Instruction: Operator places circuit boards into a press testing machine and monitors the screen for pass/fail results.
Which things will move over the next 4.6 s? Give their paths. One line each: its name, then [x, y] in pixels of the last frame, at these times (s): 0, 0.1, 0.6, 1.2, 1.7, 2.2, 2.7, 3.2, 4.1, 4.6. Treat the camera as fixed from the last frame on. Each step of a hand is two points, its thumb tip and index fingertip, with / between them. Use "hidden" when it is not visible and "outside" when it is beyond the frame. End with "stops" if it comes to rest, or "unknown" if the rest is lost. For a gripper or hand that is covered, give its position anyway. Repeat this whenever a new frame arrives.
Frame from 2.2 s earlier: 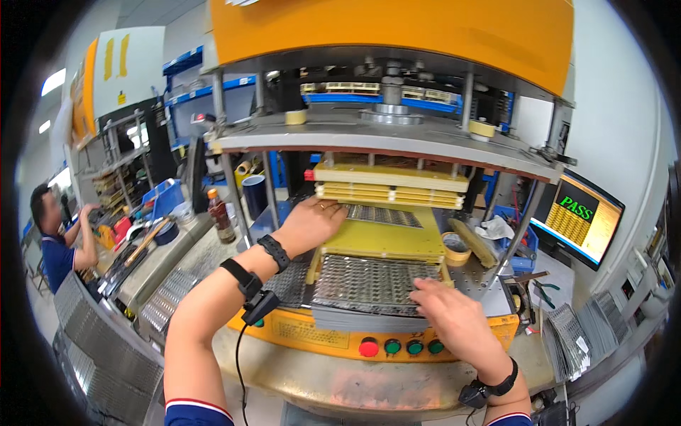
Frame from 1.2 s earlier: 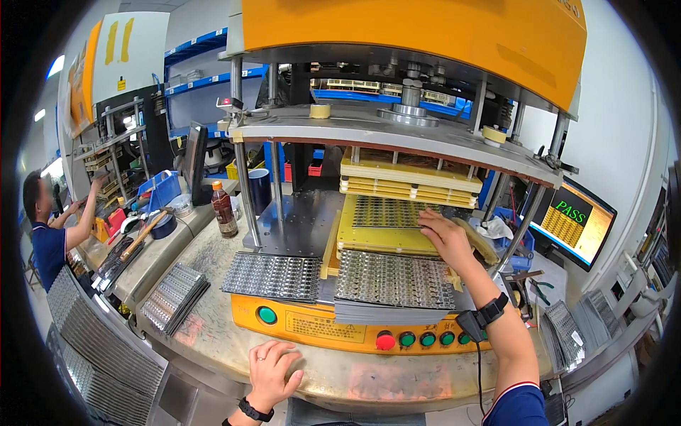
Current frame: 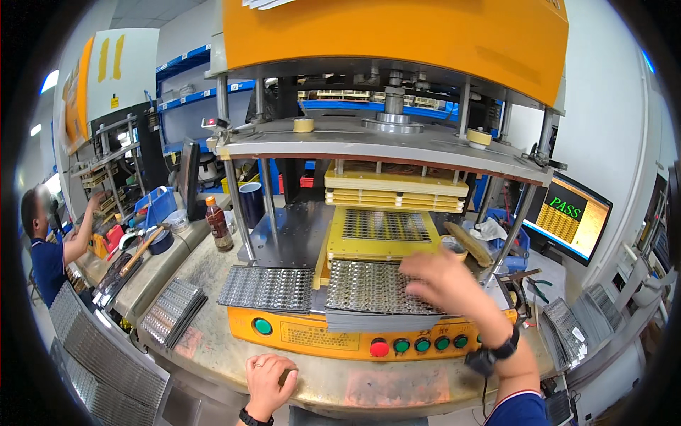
left hand: [296, 376]/[291, 370] [295, 374]/[292, 369] [279, 357]/[273, 353] [278, 357]/[271, 356] [279, 357]/[271, 357] [280, 358]/[273, 359] [282, 361]/[279, 363] [282, 355]/[276, 350] [278, 359]/[275, 356] [282, 364]/[278, 363]
right hand: [408, 289]/[406, 269] [397, 327]/[397, 304] [393, 332]/[397, 310] [386, 331]/[389, 309] [388, 332]/[391, 306] [465, 226]/[477, 177] [392, 328]/[391, 309] [389, 331]/[389, 314] [384, 332]/[386, 314] [402, 327]/[400, 299]

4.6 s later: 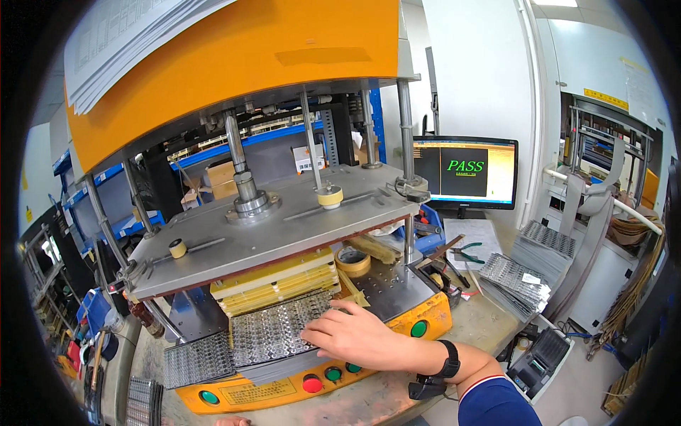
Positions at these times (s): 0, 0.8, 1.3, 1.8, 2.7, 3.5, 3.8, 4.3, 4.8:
perforated circuit board panel: hidden [273, 255] [200, 360] stops
perforated circuit board panel: [285, 329] [281, 327] [282, 276] [274, 258] [277, 260] hidden hidden hidden hidden
left hand: [247, 424]/[244, 424] [237, 281]/[237, 267] [182, 385]/[178, 370] [255, 425]/[248, 417] outside/[261, 425] [246, 421]/[242, 418] [245, 420]/[242, 418] [245, 420]/[240, 419] [238, 418]/[233, 417]
right hand: [322, 358]/[305, 334] [335, 338]/[316, 324] [334, 283]/[319, 271] [306, 264]/[296, 254] [305, 271]/[297, 261] [307, 370]/[297, 354] [305, 372]/[293, 353] [308, 372]/[293, 352] [316, 358]/[301, 331]

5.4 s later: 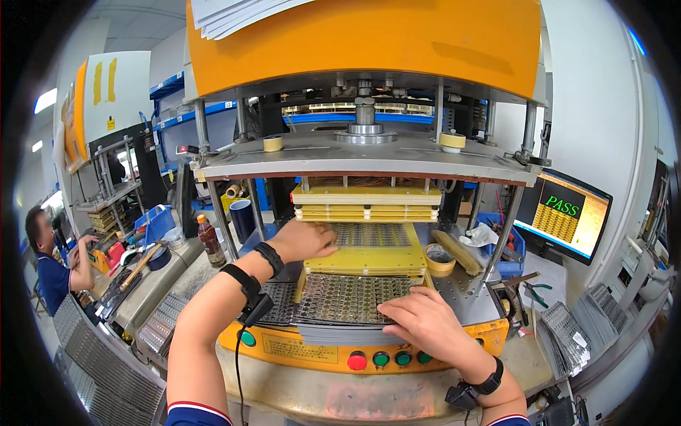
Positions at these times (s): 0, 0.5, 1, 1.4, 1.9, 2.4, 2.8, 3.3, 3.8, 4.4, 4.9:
perforated circuit board panel: [367, 234] [256, 272] [252, 300] stops
perforated circuit board panel: [356, 299] [357, 289] [363, 232] [363, 231] [362, 234] [365, 236] [365, 236] [365, 236] [365, 236] [365, 236] [367, 229]
left hand: [331, 250]/[333, 234] [213, 293]/[220, 281] [285, 390]/[284, 378] [285, 388]/[284, 380] [284, 387]/[283, 381] [278, 378]/[272, 373] [270, 365]/[263, 358] [266, 366]/[261, 363] [267, 366]/[262, 365] [311, 294]/[305, 291] [321, 238]/[327, 225]
right hand: [388, 331]/[384, 310] [412, 305]/[408, 293] [396, 245]/[395, 234] [395, 246]/[394, 235] [392, 247]/[391, 238] [366, 336]/[363, 318] [363, 347]/[362, 326] [356, 344]/[356, 320] [360, 343]/[356, 319] [385, 333]/[378, 313] [386, 335]/[379, 317]

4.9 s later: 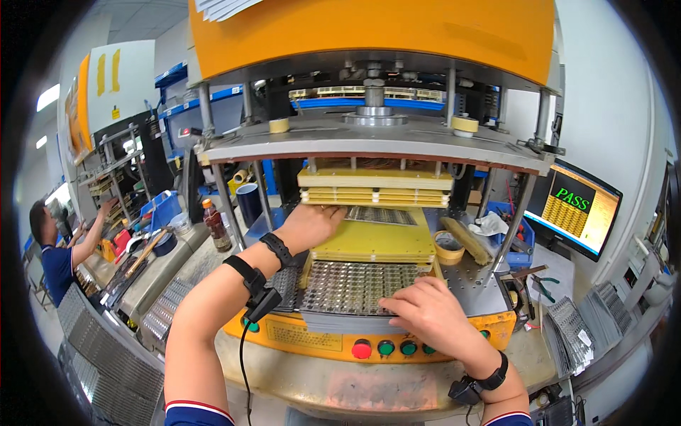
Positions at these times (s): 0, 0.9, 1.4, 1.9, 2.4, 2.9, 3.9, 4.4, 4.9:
perforated circuit board panel: [378, 215] [260, 286] stops
perforated circuit board panel: [365, 288] [376, 218] [372, 218] [373, 218] [375, 222] [373, 223] hidden hidden [376, 222]
left hand: [331, 223]/[337, 210] [298, 379]/[299, 370] [296, 376]/[295, 369] [296, 376]/[294, 370] [294, 371]/[293, 368] [269, 352]/[264, 348] [269, 354]/[266, 353] [268, 357]/[266, 356] [349, 244]/[343, 227]
right hand: [393, 325]/[387, 306] [408, 236]/[406, 224] [404, 235]/[401, 222] [404, 236]/[402, 224] [407, 246]/[407, 232] [368, 339]/[369, 314] [366, 337]/[364, 313] [365, 336]/[366, 312] [369, 340]/[368, 315]

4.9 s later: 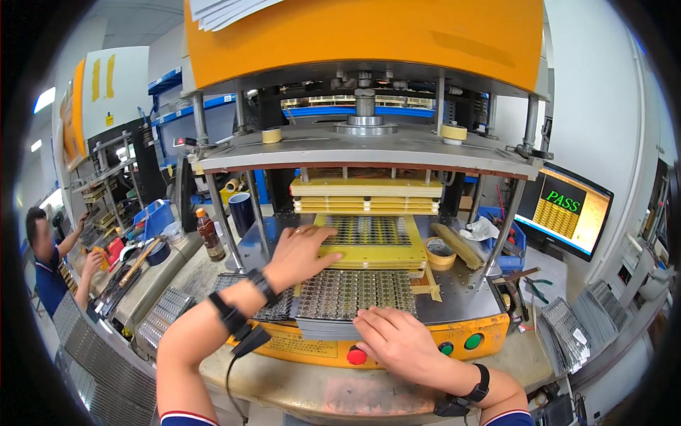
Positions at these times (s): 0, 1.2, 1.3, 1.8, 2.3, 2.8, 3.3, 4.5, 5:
perforated circuit board panel: [364, 230] [253, 297] stops
perforated circuit board panel: [355, 295] [355, 294] [358, 293] [360, 236] [365, 226] [366, 226] [365, 230] hidden hidden
left hand: [338, 252]/[332, 235] [231, 317]/[228, 302] [244, 331]/[240, 321] [293, 383]/[286, 383] [294, 383]/[287, 382] [294, 383]/[287, 383] [292, 380]/[286, 380] [267, 365]/[261, 365] [268, 365]/[260, 367]
right hand: [361, 346]/[359, 322] [392, 327]/[384, 307] [396, 326]/[389, 307] [399, 255]/[395, 240] [392, 241]/[390, 228] [393, 242]/[390, 229] [389, 247]/[388, 236] [357, 344]/[350, 318] [358, 344]/[351, 320]

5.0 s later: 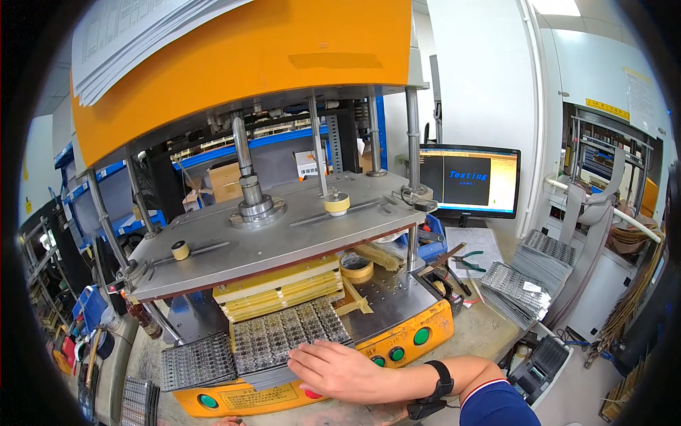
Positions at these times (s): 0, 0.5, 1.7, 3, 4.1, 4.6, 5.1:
perforated circuit board panel: hidden hidden [192, 337] [198, 363] stops
perforated circuit board panel: [289, 334] [289, 334] [289, 334] [274, 263] [270, 270] [269, 279] [269, 279]
left hand: [244, 424]/outside [241, 425]/outside [162, 368]/[162, 350] outside outside outside [244, 423]/[231, 417]
right hand: [310, 380]/[292, 360] [308, 384]/[294, 362] [320, 368]/[305, 344] [311, 268]/[305, 255] [308, 271]/[306, 263] [313, 383]/[299, 360] [309, 387]/[299, 362]

